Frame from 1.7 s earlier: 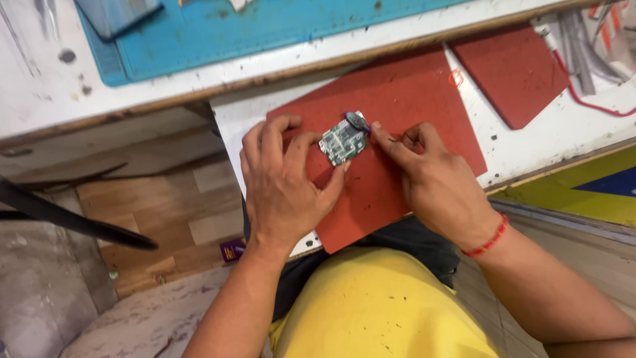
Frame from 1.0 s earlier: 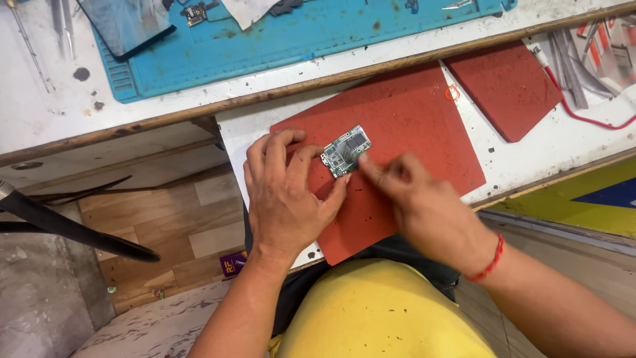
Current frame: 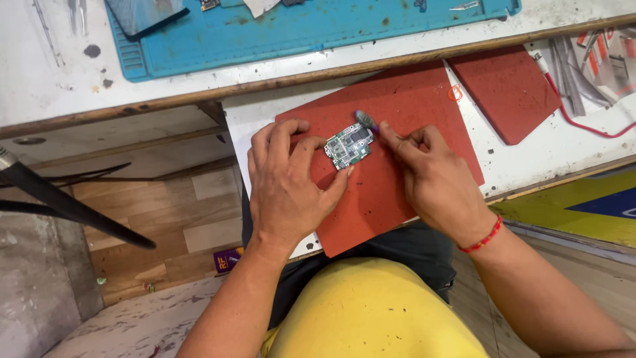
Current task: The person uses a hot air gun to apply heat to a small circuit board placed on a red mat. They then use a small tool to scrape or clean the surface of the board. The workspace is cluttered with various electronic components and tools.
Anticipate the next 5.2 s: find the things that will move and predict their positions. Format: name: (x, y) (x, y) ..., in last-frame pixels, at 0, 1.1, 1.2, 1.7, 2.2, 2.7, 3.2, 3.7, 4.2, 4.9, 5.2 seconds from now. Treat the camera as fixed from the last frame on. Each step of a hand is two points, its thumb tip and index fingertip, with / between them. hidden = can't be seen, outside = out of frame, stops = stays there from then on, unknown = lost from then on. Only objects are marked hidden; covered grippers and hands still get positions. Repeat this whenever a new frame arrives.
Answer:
purple toothbrush: (373, 126) (350, 147) (334, 130) (350, 156) (359, 140) (359, 124) (369, 118) (357, 146) (349, 145) (364, 144) (366, 134)
left hand: (346, 173)/(322, 147) (344, 172)/(315, 133) (346, 169)/(317, 129) (345, 171)/(319, 136) (354, 178)/(320, 147) (351, 173)/(325, 147) (352, 175)/(326, 150) (350, 174)/(325, 148) (350, 175)/(323, 141) (353, 177)/(326, 141) (351, 179)/(330, 152)
right hand: (403, 174)/(373, 136) (388, 172)/(353, 138) (391, 174)/(356, 140) (400, 187)/(367, 148) (392, 179)/(370, 140) (399, 169)/(368, 127) (399, 160)/(375, 119) (398, 169)/(371, 133) (391, 177)/(359, 142) (407, 166)/(370, 134) (412, 184)/(374, 145)

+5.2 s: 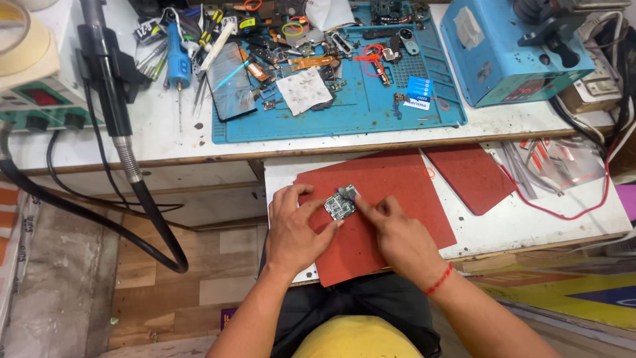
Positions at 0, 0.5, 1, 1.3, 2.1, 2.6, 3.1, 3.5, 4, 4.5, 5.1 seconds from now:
purple toothbrush: (351, 197) (349, 215) (343, 211) (344, 205) (350, 196) (332, 204) (340, 206) (340, 211) (348, 209) (337, 202) (351, 189)
left hand: (337, 228)/(324, 205) (334, 218)/(320, 195) (334, 218)/(319, 196) (331, 221)/(318, 200) (331, 217)/(315, 193) (328, 216)/(313, 191) (332, 218)/(314, 186) (335, 218)/(317, 187) (335, 218)/(319, 188) (334, 220)/(322, 195) (338, 207)/(326, 181)
right hand: (382, 238)/(355, 205) (382, 243)/(357, 209) (377, 235)/(353, 206) (369, 232)/(350, 201) (376, 228)/(357, 195) (358, 230)/(342, 197) (370, 224)/(347, 197) (378, 225)/(350, 197) (377, 228)/(351, 202) (367, 228)/(345, 198) (384, 216)/(362, 185)

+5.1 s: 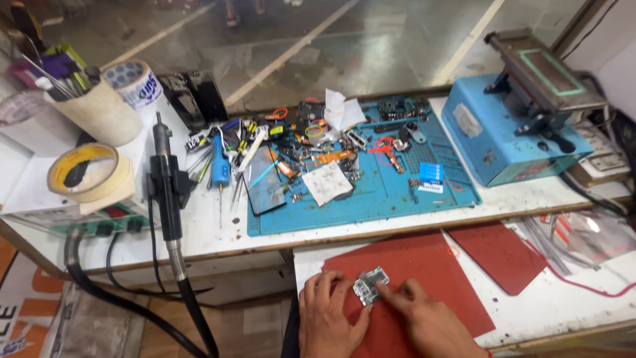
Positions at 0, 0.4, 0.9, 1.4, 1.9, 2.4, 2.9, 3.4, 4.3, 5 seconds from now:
purple toothbrush: (376, 284) (367, 279) (367, 300) (367, 300) (368, 299) (373, 273) (370, 273) (370, 296) (360, 295) (365, 282)
left hand: (366, 310)/(350, 283) (359, 318)/(340, 293) (363, 319)/(344, 295) (362, 313)/(343, 290) (362, 313)/(343, 289) (360, 311)/(342, 289) (358, 310)/(341, 288) (362, 312)/(342, 282) (356, 309)/(339, 278) (359, 306)/(338, 277)
right hand: (415, 311)/(385, 279) (397, 312)/(372, 282) (404, 315)/(373, 286) (404, 322)/(373, 292) (406, 325)/(376, 293) (403, 311)/(375, 281) (399, 310)/(375, 280) (400, 323)/(373, 292) (396, 318)/(366, 287) (395, 309)/(368, 280)

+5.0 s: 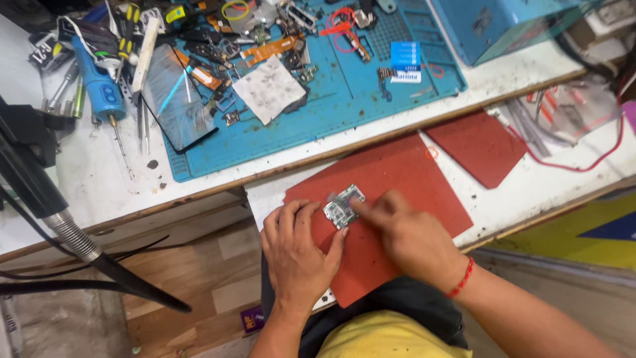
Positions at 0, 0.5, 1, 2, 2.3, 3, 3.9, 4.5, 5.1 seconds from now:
purple toothbrush: (348, 205) (355, 192) (332, 208) (355, 213) (348, 216) (350, 218) (344, 222) (366, 205) (365, 191)
right hand: (384, 230)/(352, 203) (389, 229)/(357, 201) (379, 235)/(346, 211) (393, 237)/(360, 200) (387, 240)/(354, 208) (391, 234)/(357, 206) (388, 238)/(353, 209) (400, 234)/(370, 196) (402, 228)/(369, 198)

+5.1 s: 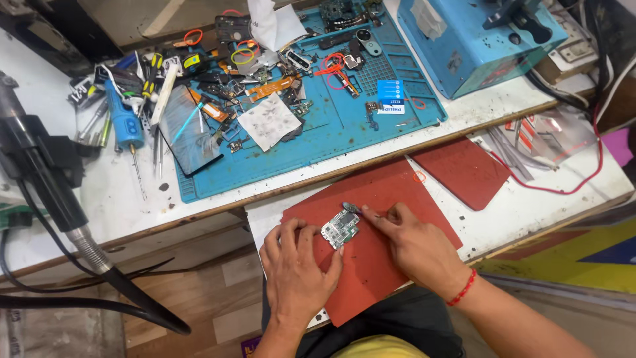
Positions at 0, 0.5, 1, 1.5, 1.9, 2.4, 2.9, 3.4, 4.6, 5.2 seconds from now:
purple toothbrush: (358, 211) (363, 214) (393, 186) (397, 186) (370, 204) (341, 235) (350, 228) (355, 230) (343, 229) (344, 230)
right hand: (393, 246)/(361, 217) (395, 238)/(368, 209) (400, 200)/(392, 178) (405, 200)/(396, 180) (392, 223)/(376, 201) (377, 254)/(352, 228) (379, 251)/(355, 228) (380, 252)/(354, 227) (380, 261)/(349, 236) (382, 253)/(350, 222)

